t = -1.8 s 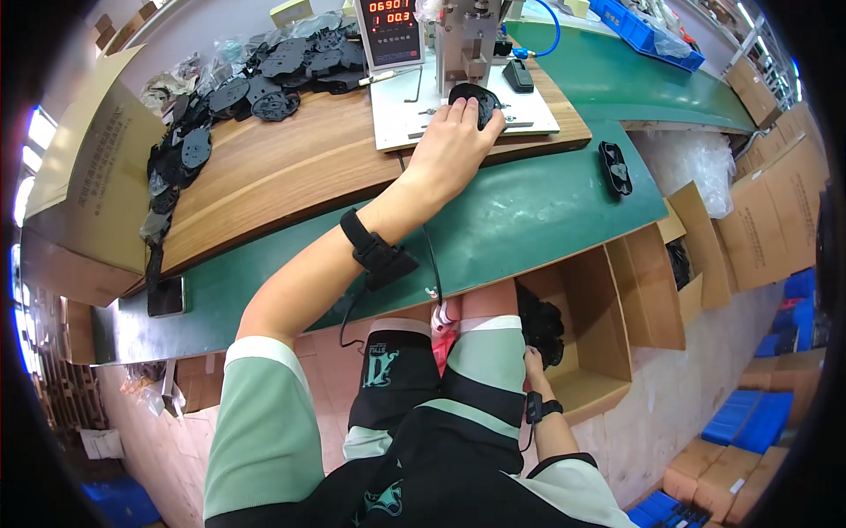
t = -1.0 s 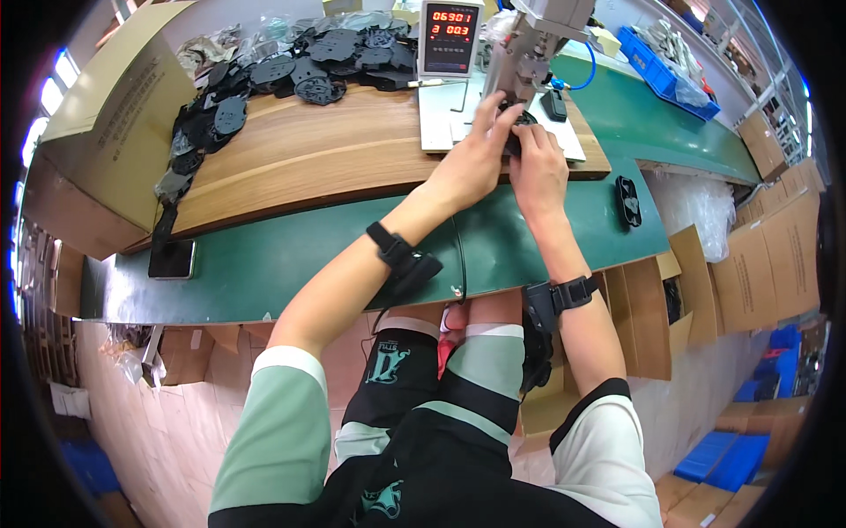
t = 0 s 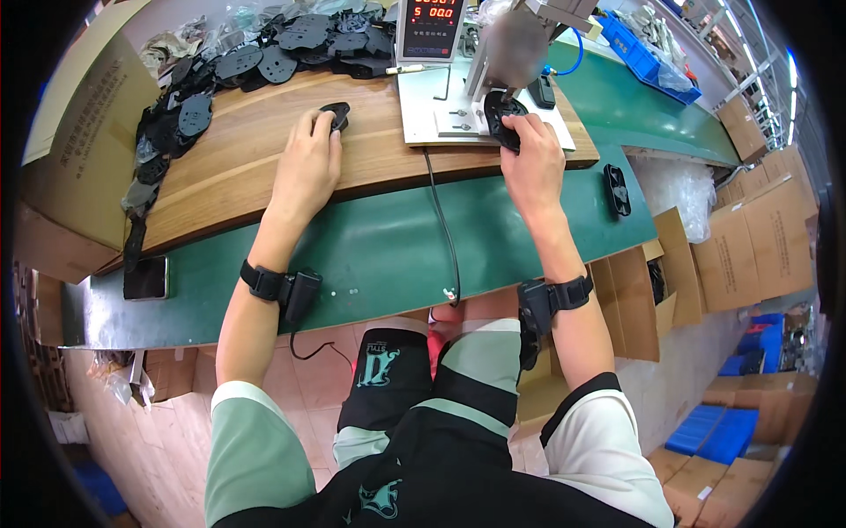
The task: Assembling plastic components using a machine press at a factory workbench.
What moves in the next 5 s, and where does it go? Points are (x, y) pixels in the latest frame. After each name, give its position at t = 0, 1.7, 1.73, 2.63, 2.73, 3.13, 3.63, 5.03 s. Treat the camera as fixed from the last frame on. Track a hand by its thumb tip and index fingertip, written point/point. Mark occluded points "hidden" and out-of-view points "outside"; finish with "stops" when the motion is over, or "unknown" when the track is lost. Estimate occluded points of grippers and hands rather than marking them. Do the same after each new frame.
black plastic plate: (504, 119) (524, 353) (525, 352) hidden hidden hidden hidden hidden
black plastic plate: (334, 116) (523, 118) (517, 115) (510, 112) (507, 112) (515, 122) (509, 118) (579, 307)
black plastic plate: hidden hidden hidden hidden hidden (357, 46) (324, 70) (349, 122)
left hand: (339, 134)/(332, 117) (495, 146)/(514, 123) (498, 146)/(517, 123) (501, 148)/(521, 106) (502, 152)/(520, 105) (377, 64)/(379, 48) (317, 61)/(307, 64) (343, 134)/(342, 115)
right hand: (512, 145)/(509, 122) (503, 353)/(502, 348) (504, 352)/(503, 348) (523, 158)/(524, 120) (518, 154)/(517, 119) (518, 148)/(513, 129) (507, 148)/(505, 126) (577, 319)/(583, 307)

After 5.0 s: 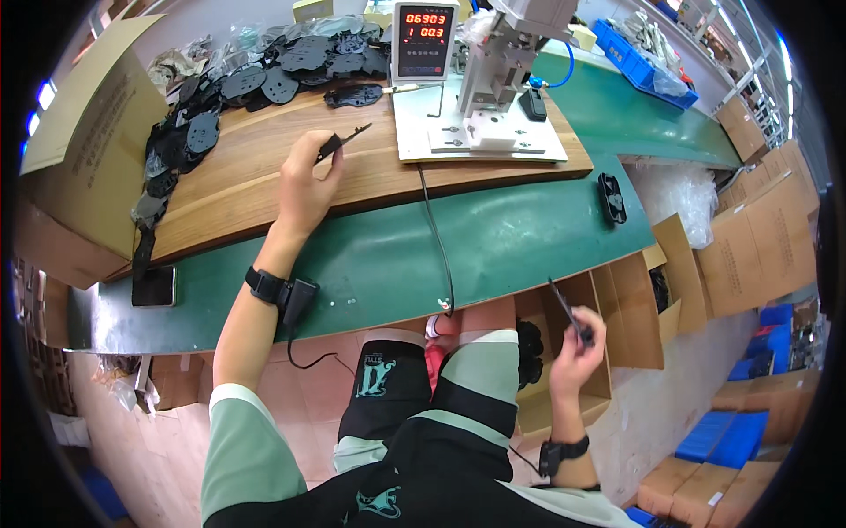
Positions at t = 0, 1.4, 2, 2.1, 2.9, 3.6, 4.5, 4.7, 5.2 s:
black plastic plate: (571, 313) (527, 363) (537, 352) (537, 352) hidden hidden hidden hidden hidden
black plastic plate: (341, 141) (498, 122) (511, 124) (511, 126) (497, 138) (492, 132) (501, 125) (539, 195) (536, 360)
black plastic plate: (353, 95) (353, 95) (353, 95) (353, 95) (353, 95) (335, 118) (406, 157) (490, 147) (516, 130)
left hand: (336, 153)/(334, 135) (494, 153)/(519, 135) (494, 154)/(522, 133) (493, 154)/(521, 132) (489, 160)/(505, 114) (327, 150)/(330, 134) (382, 180)/(402, 151) (449, 169)/(478, 147) (484, 156)/(508, 140)
right hand: (572, 326)/(577, 314) (510, 374)/(505, 375) (528, 362)/(524, 359) (537, 357)/(533, 353) (508, 159)/(507, 138) (507, 158)/(505, 140) (518, 149)/(515, 132) (542, 223)/(552, 200) (526, 361)/(530, 356)

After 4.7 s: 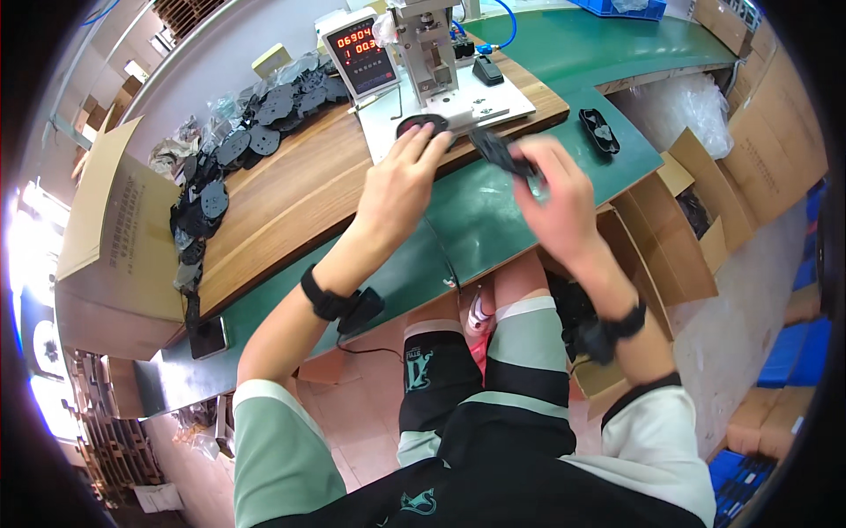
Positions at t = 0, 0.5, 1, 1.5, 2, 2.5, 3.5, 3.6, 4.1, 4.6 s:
black plastic plate: (504, 154) (585, 321) (581, 328) hidden hidden hidden hidden hidden hidden hidden
black plastic plate: (422, 129) (456, 103) (442, 103) (429, 112) (427, 120) (423, 117) (421, 114) (465, 103) (507, 50) hidden
left hand: (421, 159)/(439, 130) (457, 136)/(474, 113) (449, 139)/(466, 115) (456, 142)/(465, 104) (458, 143)/(459, 91) (332, 179)/(318, 155) (341, 180)/(327, 161) stops
right hand: (523, 180)/(522, 155) (576, 324)/(579, 318) (555, 325)/(557, 326) (563, 280)/(557, 274) (474, 144)/(458, 110) (479, 131)/(463, 112) (488, 107)/(480, 85) (512, 88)/(516, 66) (507, 31)/(525, 35) (491, 38)/(516, 26)

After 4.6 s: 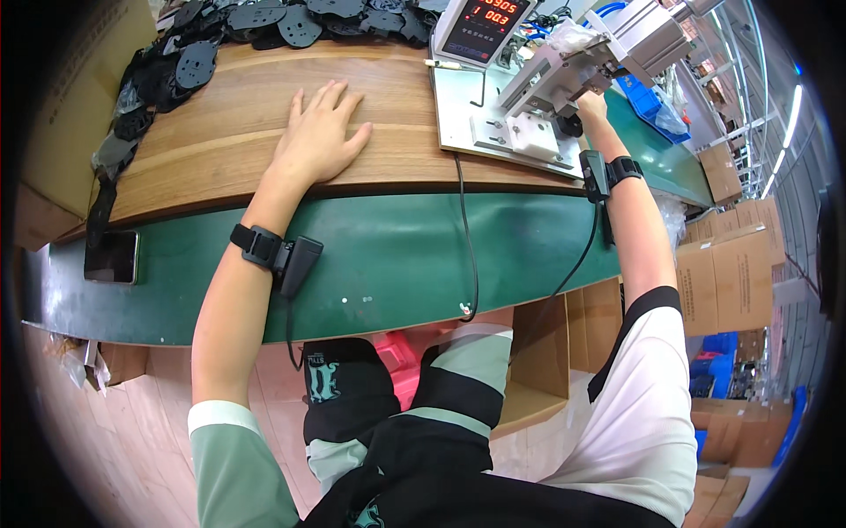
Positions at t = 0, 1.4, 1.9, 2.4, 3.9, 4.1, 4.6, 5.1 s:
black plastic plate: hidden (566, 104) (572, 103) (585, 102) hidden hidden hidden hidden
right hand: (562, 81)/(585, 85) (540, 97)/(567, 78) (553, 96)/(579, 84) (561, 102)/(592, 95) (479, 383)/(468, 383) stops

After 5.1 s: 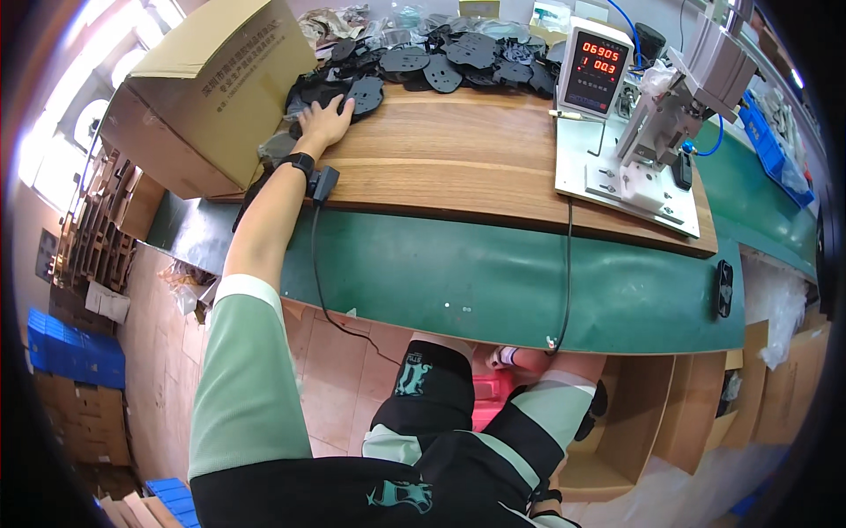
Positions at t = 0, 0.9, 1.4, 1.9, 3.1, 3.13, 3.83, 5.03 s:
black plastic plate: hidden (414, 150) (414, 150) (380, 250) (461, 448) (454, 455) (549, 402) (648, 191)
black plastic plate: (365, 95) (468, 166) (468, 166) (468, 166) (468, 166) (468, 166) (468, 166) (464, 136)
black plastic plate: hidden (438, 75) (443, 101) (444, 129) stops
black plastic plate: hidden hidden hidden (386, 130) (400, 120) stops
left hand: (351, 101)/(337, 93) (431, 71)/(410, 39) (444, 100)/(433, 77) (453, 110)/(439, 96) (429, 466)/(437, 456) (431, 476)/(436, 466) (441, 330)/(451, 299) (470, 136)/(429, 95)
right hand: (558, 442)/(552, 446) (556, 445)/(550, 448) (556, 447)/(550, 450) (558, 443)/(549, 447) (462, 473)/(474, 439) (460, 476)/(467, 449) (560, 427)/(566, 414) (649, 213)/(648, 192)

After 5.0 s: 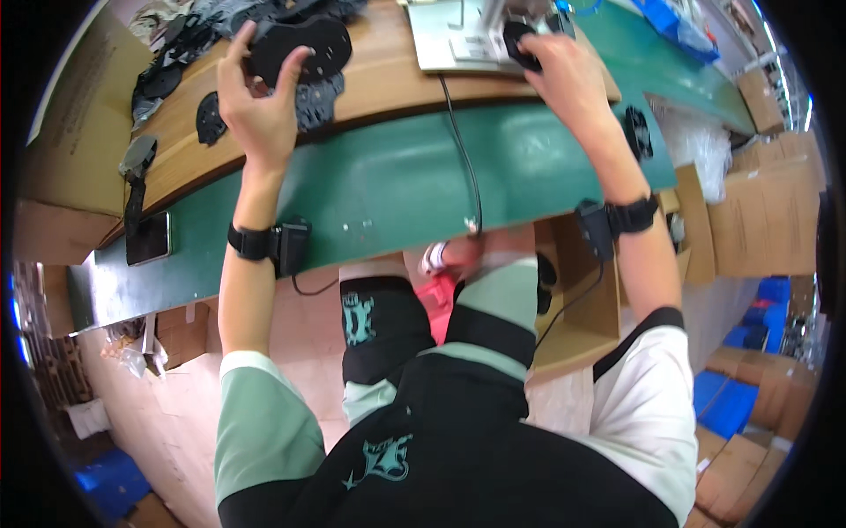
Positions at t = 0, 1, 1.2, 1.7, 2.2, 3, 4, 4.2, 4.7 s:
black plastic plate: (300, 50) (280, 45) (292, 42) (326, 63) (338, 63) (351, 66) (359, 67) (361, 68) (415, 56)
left hand: (305, 47)/(252, 25) (281, 43)/(230, 50) (291, 46)/(244, 46) (318, 75)/(302, 47) (335, 76)/(325, 50) (343, 87)/(349, 54) (346, 86)/(358, 58) (346, 91)/(359, 62) (385, 91)/(417, 57)
right hand: (532, 68)/(525, 47) (513, 41)/(510, 38) (515, 41)/(509, 38) (522, 69)/(519, 51) stops

